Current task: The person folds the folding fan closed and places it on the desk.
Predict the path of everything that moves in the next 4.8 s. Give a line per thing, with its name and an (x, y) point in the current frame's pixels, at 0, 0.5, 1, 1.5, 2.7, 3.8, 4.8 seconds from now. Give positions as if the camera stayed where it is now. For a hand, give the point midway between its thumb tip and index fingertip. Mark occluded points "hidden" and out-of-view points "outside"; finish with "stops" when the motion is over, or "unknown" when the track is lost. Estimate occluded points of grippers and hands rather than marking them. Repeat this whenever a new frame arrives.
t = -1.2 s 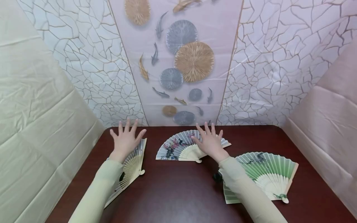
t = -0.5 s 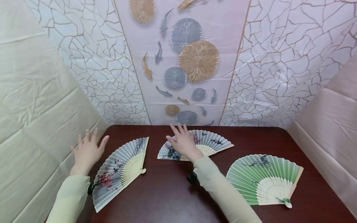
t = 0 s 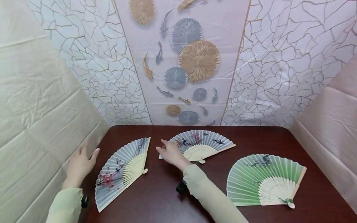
white folding fan with red blossoms: (122, 170) (122, 170) (122, 170) (122, 170) (127, 167) (128, 148) (148, 114)
left hand: (97, 146) (100, 159) (105, 163) (108, 164) (110, 164) (110, 147) (123, 116)
right hand: (163, 143) (156, 155) (152, 160) (150, 163) (150, 163) (156, 149) (178, 125)

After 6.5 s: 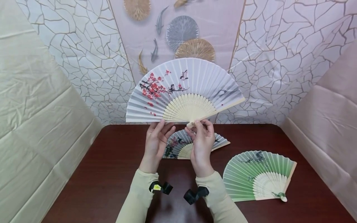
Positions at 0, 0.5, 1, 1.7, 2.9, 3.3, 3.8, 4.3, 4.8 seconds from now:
white folding fan with red blossoms: (185, 92) (185, 94) (183, 100) (184, 104) (181, 107) (182, 108) (182, 110) stops
left hand: (168, 118) (167, 117) (165, 119) (164, 122) (159, 122) (161, 123) (162, 123) (162, 124) (165, 124)
right hand: (201, 120) (199, 123) (202, 124) (207, 123) (204, 127) (205, 127) (203, 128) stops

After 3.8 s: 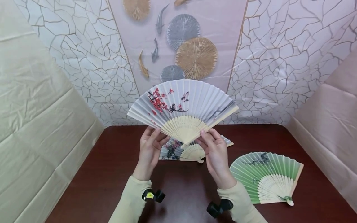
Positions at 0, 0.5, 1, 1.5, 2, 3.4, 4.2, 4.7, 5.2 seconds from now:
white folding fan with red blossoms: (183, 111) (183, 111) (184, 113) (183, 115) (182, 116) (183, 126) (181, 132) (182, 133) (182, 135)
left hand: (163, 125) (163, 125) (166, 125) (167, 127) (168, 127) (174, 133) (175, 138) stops
right hand: (205, 129) (205, 130) (204, 129) (202, 131) (201, 132) (199, 139) (195, 145) (195, 147) (195, 149)

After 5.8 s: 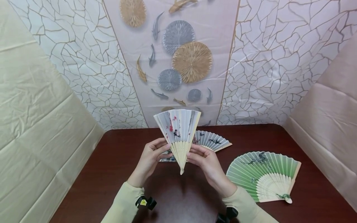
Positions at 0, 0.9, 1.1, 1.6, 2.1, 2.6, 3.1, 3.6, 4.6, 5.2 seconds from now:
white folding fan with red blossoms: (179, 137) (176, 139) (176, 140) (175, 142) (174, 144) (173, 145) (173, 146) (172, 147) stops
right hand: (191, 149) (188, 151) (187, 152) (185, 154) (184, 155) (182, 156) (181, 156) (180, 157) (178, 161) (177, 161)

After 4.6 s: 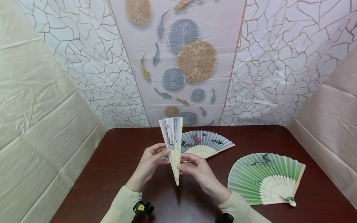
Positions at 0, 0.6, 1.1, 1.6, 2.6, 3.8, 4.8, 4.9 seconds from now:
white folding fan with red blossoms: (173, 147) (173, 148) (173, 148) (172, 149) (168, 150) (158, 150) (132, 149) (127, 147)
left hand: (174, 147) (174, 148) (174, 148) (173, 148) (171, 148) (160, 149) (128, 137) (123, 135)
right hand: (180, 161) (180, 161) (180, 161) (178, 162) (175, 162) (169, 170) (148, 167) (144, 165)

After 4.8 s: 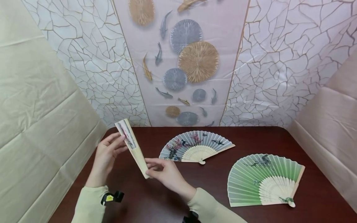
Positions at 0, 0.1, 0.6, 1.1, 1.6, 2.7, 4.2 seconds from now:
white folding fan with red blossoms: (133, 147) (129, 146) (119, 147) (116, 150) (118, 156) (120, 165) (119, 166)
left hand: (129, 136) (124, 134) (112, 131) (106, 135) (109, 144) (111, 156) (108, 154)
right hand: (149, 166) (145, 164) (137, 165) (137, 166) (138, 171) (138, 176) (138, 176)

